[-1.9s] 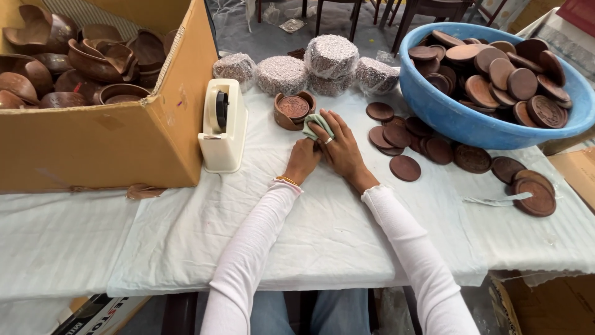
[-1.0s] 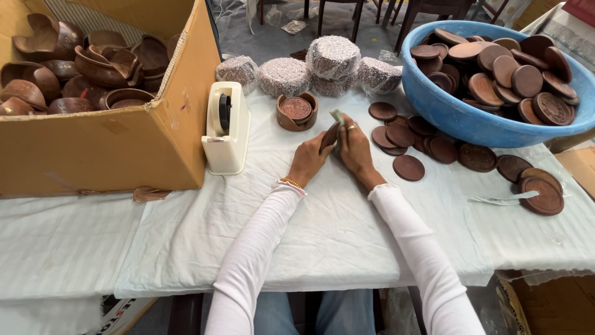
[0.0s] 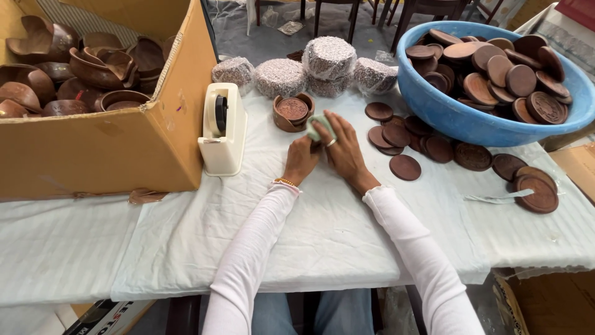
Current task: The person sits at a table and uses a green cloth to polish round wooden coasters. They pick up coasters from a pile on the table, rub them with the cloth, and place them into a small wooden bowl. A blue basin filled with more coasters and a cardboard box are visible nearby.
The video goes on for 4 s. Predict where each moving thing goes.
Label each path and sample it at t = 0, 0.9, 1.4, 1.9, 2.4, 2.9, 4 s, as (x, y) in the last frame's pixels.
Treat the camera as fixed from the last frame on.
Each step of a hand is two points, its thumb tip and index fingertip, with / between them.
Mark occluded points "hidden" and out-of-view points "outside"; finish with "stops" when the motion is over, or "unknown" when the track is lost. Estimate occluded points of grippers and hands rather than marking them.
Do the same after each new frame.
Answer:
green cloth: (319, 128) (320, 125) (312, 129) (325, 123) (332, 123) (322, 124) (330, 120)
right hand: (322, 138)/(316, 119) (320, 136)/(318, 116) (316, 141)/(311, 124) (329, 135)/(328, 115) (334, 133)/(336, 114) (324, 134)/(322, 115) (333, 132)/(333, 111)

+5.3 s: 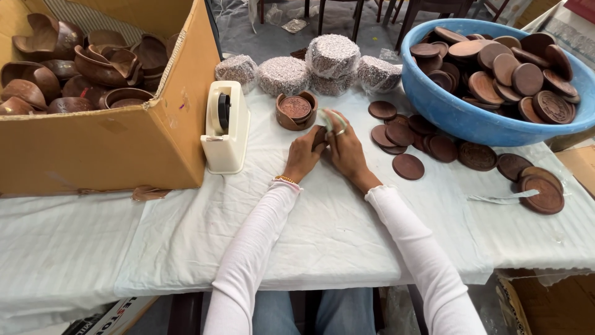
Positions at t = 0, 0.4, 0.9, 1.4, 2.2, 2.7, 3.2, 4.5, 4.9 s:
green cloth: (329, 120) (322, 122) (335, 120) (310, 130) (302, 132) (317, 137) (323, 130) (314, 132) (320, 125)
left hand: (325, 142)/(323, 130) (323, 141)/(318, 132) (324, 141)/(317, 131) (319, 146)/(321, 134) (306, 129)/(313, 128) (302, 126)/(310, 121) (306, 126)/(316, 125) (301, 122)/(312, 123) (302, 123)/(315, 129)
right hand: (330, 132)/(327, 109) (328, 138)/(321, 114) (334, 133)/(339, 113) (316, 144)/(305, 125) (313, 152)/(305, 127) (324, 147)/(317, 129) (325, 145)/(316, 129) (314, 150)/(306, 129) (310, 150)/(314, 120)

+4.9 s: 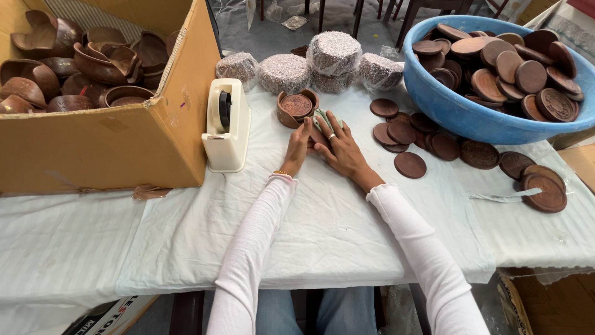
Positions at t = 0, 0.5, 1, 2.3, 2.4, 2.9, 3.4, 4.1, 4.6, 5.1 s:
green cloth: (324, 120) (324, 125) (320, 135) (329, 121) (321, 123) (328, 117) (327, 116) (312, 130) (341, 128) (326, 120)
round wooden coaster: (318, 135) (323, 142) (321, 124) (319, 137) (318, 136) (317, 131) (320, 130) (331, 127) (328, 133) (318, 137)
left hand: (306, 118)/(319, 125) (314, 122)/(323, 122) (307, 119)/(313, 119) (308, 123)/(318, 124) (305, 122)/(316, 122) (304, 117)/(320, 117) (322, 127)/(321, 115) (320, 146)/(322, 134) (325, 145)/(326, 123) (318, 146)/(321, 131)
right hand: (315, 145)/(319, 115) (334, 136)/(319, 120) (316, 150)/(308, 137) (336, 139)/(322, 119) (328, 143)/(317, 123) (317, 143)/(322, 113) (316, 145)/(320, 113) (321, 147)/(305, 128) (346, 121)/(342, 109) (315, 142)/(306, 119)

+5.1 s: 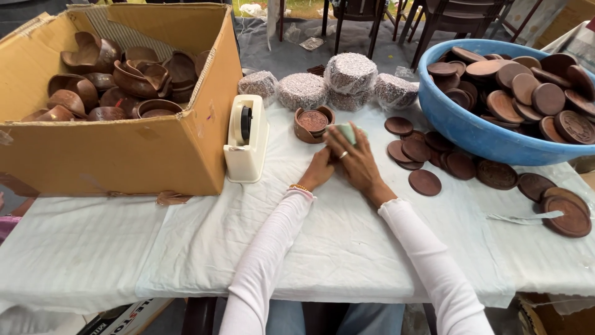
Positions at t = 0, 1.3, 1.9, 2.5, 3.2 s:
green cloth: (344, 135) (349, 133) (337, 147) (343, 143) (359, 140)
left hand: (335, 161)/(338, 147) (346, 158)/(343, 142) (340, 159)/(339, 153) (336, 163)/(335, 157) (349, 159)/(347, 148)
right hand: (333, 156)/(325, 133) (358, 145)/(354, 122) (342, 152)/(338, 135) (338, 155)/(336, 133) (363, 154)/(355, 131)

